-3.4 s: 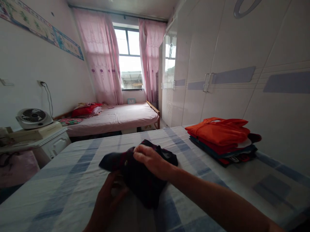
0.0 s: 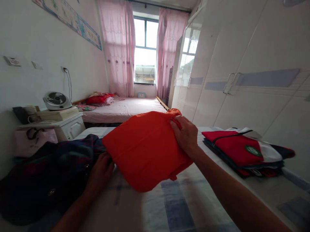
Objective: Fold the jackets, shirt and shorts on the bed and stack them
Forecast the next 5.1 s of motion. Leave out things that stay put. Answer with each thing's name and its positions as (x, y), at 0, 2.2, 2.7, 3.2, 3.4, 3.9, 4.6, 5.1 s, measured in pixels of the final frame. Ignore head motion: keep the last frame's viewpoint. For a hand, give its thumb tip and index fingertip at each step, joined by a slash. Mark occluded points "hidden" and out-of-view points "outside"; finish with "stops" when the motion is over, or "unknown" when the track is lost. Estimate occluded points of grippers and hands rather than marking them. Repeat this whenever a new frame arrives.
orange garment: (145, 148) (70, 156) (66, 163) (97, 154) stops
red, white and navy jacket: (242, 146) (242, 146) (242, 146) (242, 146) (242, 146) (239, 146) (192, 138) (160, 168)
left hand: (115, 161)/(116, 156) (72, 137)/(66, 142) (120, 165)/(114, 171) (142, 170)/(143, 167) (141, 171)/(142, 170) (140, 170)/(142, 170) (138, 166)/(141, 159) (137, 165)/(136, 163)
right hand: (172, 122)/(172, 123) (186, 157)/(182, 154) (186, 157)/(181, 155) (187, 155)/(183, 153) (208, 141)/(205, 136) (240, 144)/(241, 146) (207, 106)/(207, 110) (194, 147)/(193, 149)

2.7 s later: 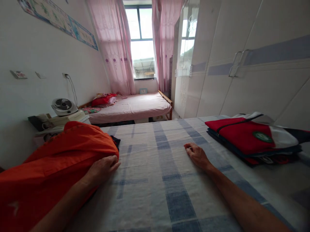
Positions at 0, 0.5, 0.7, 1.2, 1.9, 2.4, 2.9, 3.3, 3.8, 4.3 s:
orange garment: (58, 164) (107, 171) stops
red, white and navy jacket: (249, 134) (249, 134) (249, 134) (247, 133) (188, 129) (160, 162) (162, 163) (169, 134) (159, 158) (146, 171)
left hand: (121, 162)/(116, 167) (143, 165)/(144, 162) (142, 166)/(144, 164) (142, 165)/(144, 164) (138, 161)/(141, 154) (137, 161)/(136, 159) (159, 161)/(160, 159) (143, 107)/(139, 106) (132, 115)/(127, 115) (157, 171)/(153, 142)
right hand: (187, 149)/(183, 147) (189, 147)/(185, 146) (211, 130)/(207, 126) (247, 131)/(249, 133) (203, 93)/(204, 97) (196, 138)/(195, 141) (195, 144)/(192, 144) stops

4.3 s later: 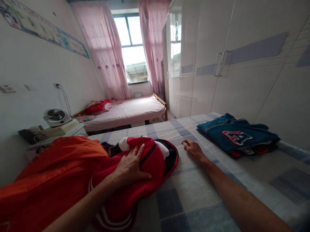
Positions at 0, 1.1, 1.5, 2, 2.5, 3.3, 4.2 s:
red, white and navy jacket: (133, 174) (72, 175) (43, 176) (55, 171) (75, 158) stops
teal varsity jacket: (236, 134) (236, 134) (236, 134) (236, 134) (236, 134) (232, 133) (197, 125)
right hand: (184, 143)/(181, 145) (184, 143)/(182, 145) (184, 144)/(182, 146) (184, 143)/(182, 146) (184, 144)/(181, 146) (220, 126)/(223, 124) (190, 102)/(192, 100)

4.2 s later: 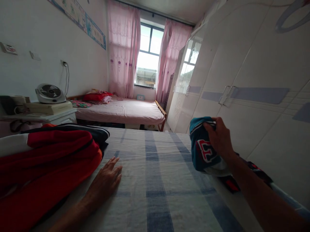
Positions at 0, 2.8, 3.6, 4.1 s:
teal varsity jacket: (207, 147) hidden (69, 147) (65, 151)
right hand: (205, 123)/(207, 121) (193, 162)/(190, 160) stops

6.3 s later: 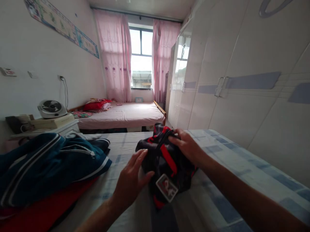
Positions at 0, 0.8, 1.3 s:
black and red patterned jacket: (166, 162) (91, 184) (52, 195)
right hand: (169, 137)/(169, 136) (204, 155)/(203, 153) (197, 157)/(196, 155)

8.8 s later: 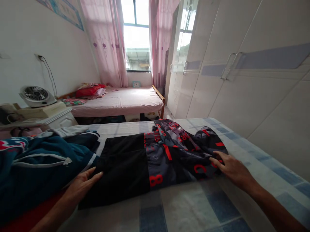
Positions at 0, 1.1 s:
black and red patterned jacket: (155, 158) (158, 173)
right hand: (212, 157)/(212, 154) (237, 178)/(228, 176)

